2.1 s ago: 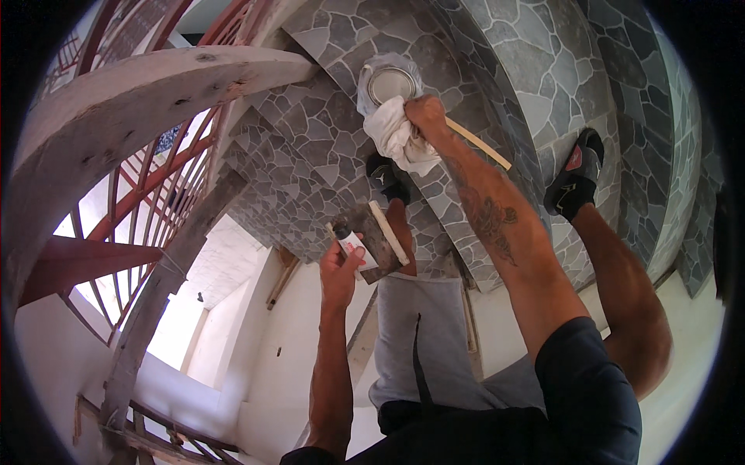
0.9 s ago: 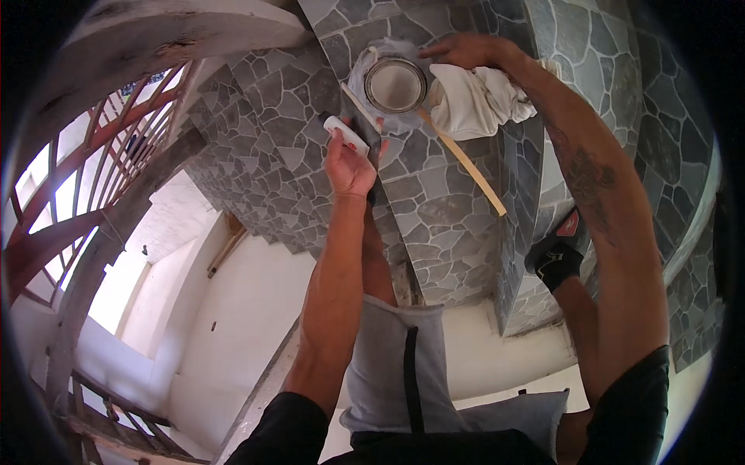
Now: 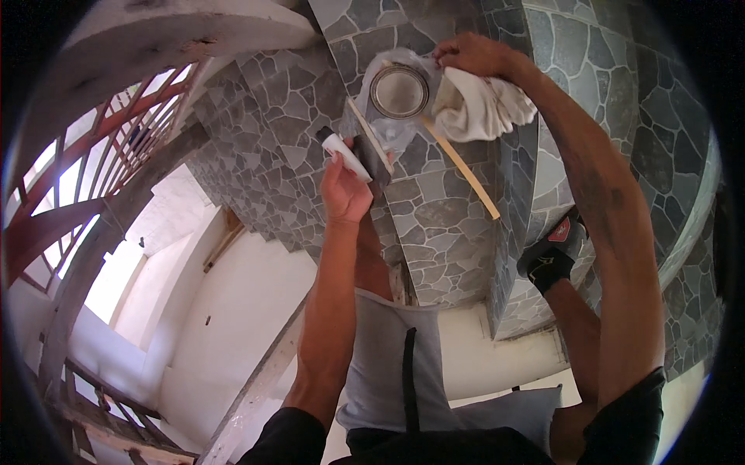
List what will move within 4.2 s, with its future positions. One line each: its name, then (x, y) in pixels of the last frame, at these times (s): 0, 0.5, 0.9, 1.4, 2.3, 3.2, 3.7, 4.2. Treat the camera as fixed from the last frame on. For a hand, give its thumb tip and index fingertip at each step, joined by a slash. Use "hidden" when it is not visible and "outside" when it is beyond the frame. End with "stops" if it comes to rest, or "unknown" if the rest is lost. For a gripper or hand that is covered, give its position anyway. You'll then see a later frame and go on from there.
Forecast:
white cloth rag: (480, 107) (477, 171) (449, 216) (424, 289) (395, 234) (364, 171) (425, 178) (478, 188)
white tube with black cap: (343, 155) (387, 124) (380, 105) (374, 100) (353, 81) (394, 39) outside outside
wide metal putty scrapers: (370, 149) (419, 119) (411, 100) (408, 91) (393, 92) (431, 51) (512, 31) (546, 37)
wooden stir stick: (460, 165) (460, 165) (460, 165) (460, 165) (460, 165) (381, 98) (397, 161) (440, 147)
clear plastic bag: (402, 64) (417, 85) (476, 114) (585, 197) (585, 197) (545, 117) (586, 180) (601, 160)
left hand: (331, 157)/(345, 143) (372, 115)/(391, 106) (371, 95)/(385, 87) (370, 82)/(381, 75) (339, 64)/(371, 56) (364, 26)/(428, 20) outside outside
right hand: (442, 63)/(436, 61) (444, 112)/(429, 109) (430, 160)/(413, 129) (440, 235)/(442, 205) (403, 177)/(430, 163) (364, 104)/(371, 100) (429, 110)/(428, 109) (468, 130)/(457, 124)

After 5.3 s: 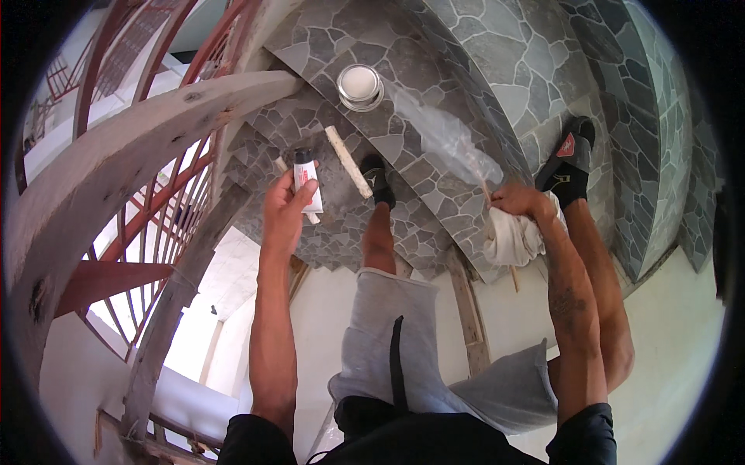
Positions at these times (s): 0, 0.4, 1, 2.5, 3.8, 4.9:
white cloth rag: (517, 237) (498, 274) (500, 271) (492, 361) (518, 343) (465, 306)
white tube with black cap: (307, 183) (317, 196) (380, 221) (239, 205) (285, 115) (401, 201)
wide metal putty scrapers: (331, 172) (340, 190) (401, 222) (252, 189) (313, 102) (430, 192)
wooden stir stick: (491, 207) (481, 246) (478, 244) (423, 289) (517, 242) (517, 236)
clear plastic bag: (448, 137) (471, 194) (458, 157) (281, 162) (306, 29) (318, 68)
left hand: (313, 181)/(313, 162) (324, 197)/(324, 182) (381, 224)/(389, 208) (229, 201)/(234, 184) (289, 107)/(291, 100) (416, 210)/(401, 181)
right hand: (487, 204)/(491, 203) (478, 248)/(479, 248) (477, 235)/(462, 240) (453, 341)/(448, 332) (504, 298)/(512, 290) (465, 243)/(473, 231)

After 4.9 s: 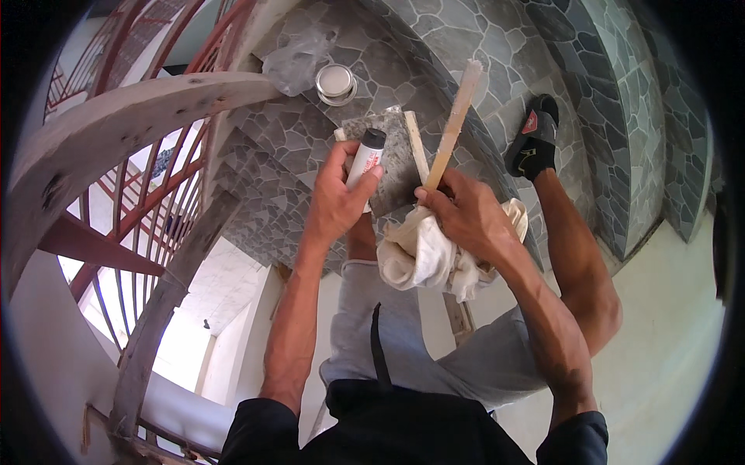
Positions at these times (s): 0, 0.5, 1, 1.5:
white cloth rag: (433, 256) (425, 252) (453, 252) (439, 249)
white tube with black cap: (365, 163) (386, 175) (380, 171) (407, 174)
wide metal putty scrapers: (391, 153) (406, 151) (411, 157) (431, 169)
wooden stir stick: (447, 142) (415, 140) (388, 139) (421, 152)
left hand: (378, 168)/(366, 147) (403, 188)/(387, 162) (402, 185)/(383, 158) (417, 189)/(406, 160)
right hand: (424, 191)/(434, 187) (415, 194)/(424, 193) (432, 184)/(460, 184) (424, 192)/(420, 196)

